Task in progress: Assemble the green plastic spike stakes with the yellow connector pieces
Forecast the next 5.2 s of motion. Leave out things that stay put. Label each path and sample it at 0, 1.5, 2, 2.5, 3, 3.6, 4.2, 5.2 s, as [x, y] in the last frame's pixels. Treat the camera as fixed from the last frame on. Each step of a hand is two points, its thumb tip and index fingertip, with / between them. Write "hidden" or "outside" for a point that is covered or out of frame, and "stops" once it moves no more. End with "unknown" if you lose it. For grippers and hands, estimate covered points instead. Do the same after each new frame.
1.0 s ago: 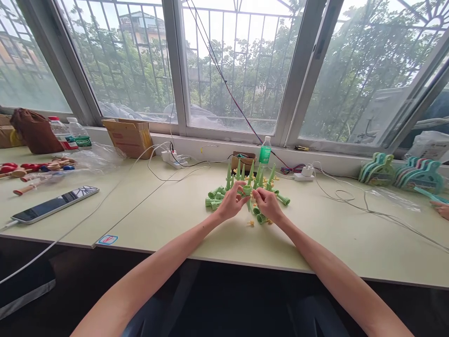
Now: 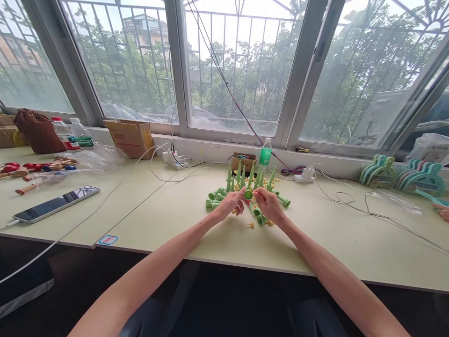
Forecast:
left hand: [247, 187]/[248, 205] [250, 197]/[250, 194] [252, 198]/[253, 193] [248, 190]/[245, 189] [249, 196]/[246, 195] [253, 203]/[250, 194] [253, 198]/[251, 189] [255, 203]/[253, 189]

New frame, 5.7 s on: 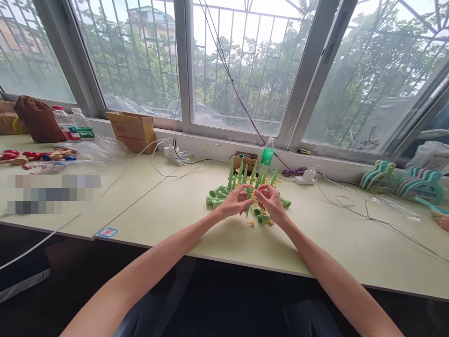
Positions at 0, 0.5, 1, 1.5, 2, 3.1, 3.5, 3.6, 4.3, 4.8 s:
green plastic spike stake: [248, 200] [248, 202] [245, 200] [245, 199] [245, 199] [246, 198] [245, 198] [245, 197] [245, 196] [241, 196]
left hand: [257, 201]/[254, 189] [257, 201]/[256, 189] [253, 193]/[255, 188] [252, 196]/[257, 189] [252, 196]/[256, 189] [252, 196]/[257, 189] [252, 196]/[257, 188] [252, 196]/[257, 187] [253, 195]/[255, 186] [246, 189]/[243, 184]
right hand: [255, 192]/[258, 193] [253, 194]/[255, 191] [254, 193]/[257, 195] [253, 193]/[257, 199] [252, 194]/[258, 199] [254, 192]/[256, 198] [253, 192]/[255, 198] [252, 192]/[255, 198] [253, 191]/[253, 195] [249, 209]/[252, 212]

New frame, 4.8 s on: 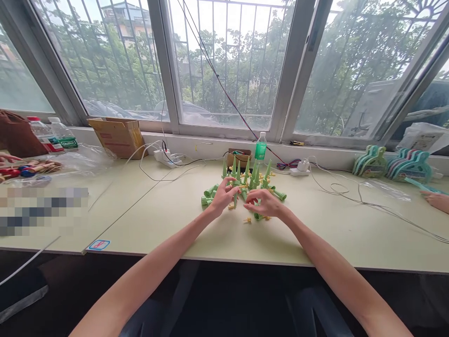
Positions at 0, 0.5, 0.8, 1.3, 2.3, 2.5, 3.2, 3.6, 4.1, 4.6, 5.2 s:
small yellow connector piece: [248, 221] [246, 218] [246, 202] [249, 193] stops
left hand: [241, 187]/[237, 182] [240, 188]/[237, 184] [239, 188]/[237, 184] [242, 189]/[241, 184] [246, 192]/[245, 188] [248, 195]/[246, 187] stops
right hand: [245, 206]/[249, 209] [245, 220]/[247, 219] [245, 202]/[247, 204] [250, 191]/[252, 194] [249, 192]/[250, 195] [249, 192]/[250, 195] [250, 190]/[252, 198] [249, 192]/[250, 193] [249, 191]/[251, 195] [250, 190]/[253, 200] [249, 192]/[252, 200]

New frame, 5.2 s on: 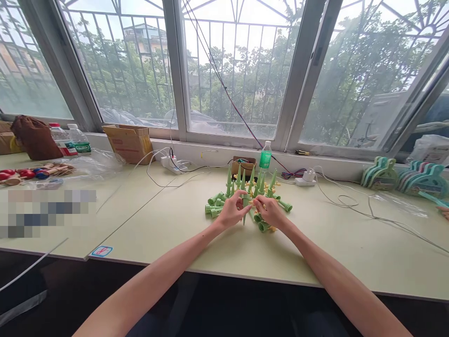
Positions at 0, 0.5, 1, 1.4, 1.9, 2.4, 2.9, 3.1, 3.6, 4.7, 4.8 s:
green plastic spike stake: [246, 207] [245, 207] [244, 206] [245, 206] [245, 206] [245, 205] [246, 197] [247, 197] [245, 200] hidden hidden
left hand: [253, 206]/[249, 196] [253, 206]/[249, 196] [252, 205]/[248, 196] [252, 206]/[249, 196] [252, 205]/[249, 196] [252, 204]/[248, 195] [245, 191]/[238, 194] [248, 193]/[241, 195] [250, 200]/[247, 204] [244, 213]/[244, 212] [244, 214]/[245, 212]
right hand: [255, 200]/[258, 209] [254, 201]/[257, 209] [252, 203]/[253, 205] [255, 201]/[259, 210] [254, 202]/[255, 207] [255, 199]/[259, 209] [251, 204]/[253, 200] [255, 198]/[255, 199] [273, 187]/[273, 190] [267, 190]/[266, 195] [264, 191]/[264, 196]

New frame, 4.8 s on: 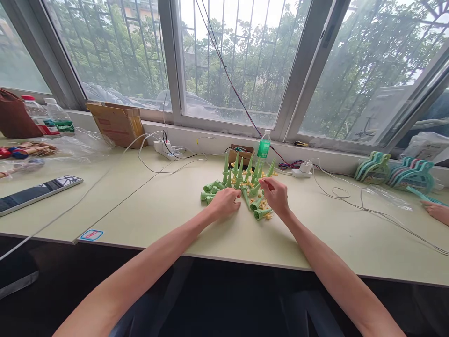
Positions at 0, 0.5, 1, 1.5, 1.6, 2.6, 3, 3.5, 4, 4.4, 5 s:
green plastic spike stake: hidden [241, 191] [240, 181] [243, 177] stops
green plastic spike stake: hidden hidden hidden hidden hidden [227, 196] [227, 195] [227, 195] [226, 194] [229, 185] [232, 185]
left hand: [239, 202]/[240, 201] [238, 202]/[238, 195] [236, 195]/[236, 191] [221, 194]/[226, 193] [220, 194]/[226, 193] [217, 196]/[225, 196] [217, 196]/[227, 196] [218, 197]/[225, 197] [221, 196]/[227, 196] [226, 183]/[227, 188] [225, 180]/[229, 184]
right hand: [261, 181]/[259, 185] [251, 186]/[250, 190] [248, 187]/[246, 190] [246, 185]/[245, 185] [245, 186]/[245, 185] [248, 187]/[248, 193] [248, 187]/[249, 194] [248, 187]/[250, 195] [248, 187]/[250, 195] [246, 188]/[244, 192] [241, 194]/[236, 195]

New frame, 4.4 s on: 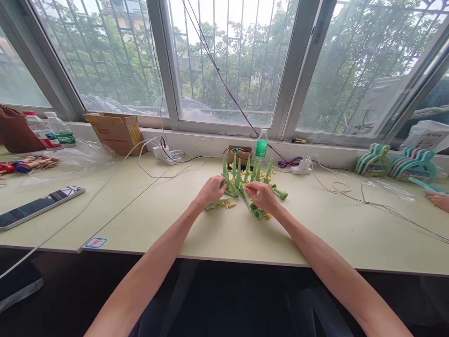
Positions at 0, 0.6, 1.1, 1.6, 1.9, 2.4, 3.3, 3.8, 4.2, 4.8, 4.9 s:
green plastic spike stake: [229, 186] [232, 186] [234, 187] [234, 192] [240, 201] stops
left hand: [225, 185]/[226, 189] [224, 181]/[229, 185] [229, 182]/[232, 186] [239, 182]/[237, 189] [247, 197]/[244, 200] [246, 203]/[244, 204] [247, 201]/[244, 203] stops
right hand: [245, 189]/[244, 192] [240, 195]/[236, 196] [241, 192]/[240, 198] [253, 187]/[254, 193] [257, 192]/[257, 196] [258, 196]/[253, 198] [266, 199]/[266, 203] [262, 204]/[265, 203] [263, 203]/[264, 205] [262, 199]/[268, 202] [261, 197]/[266, 200]

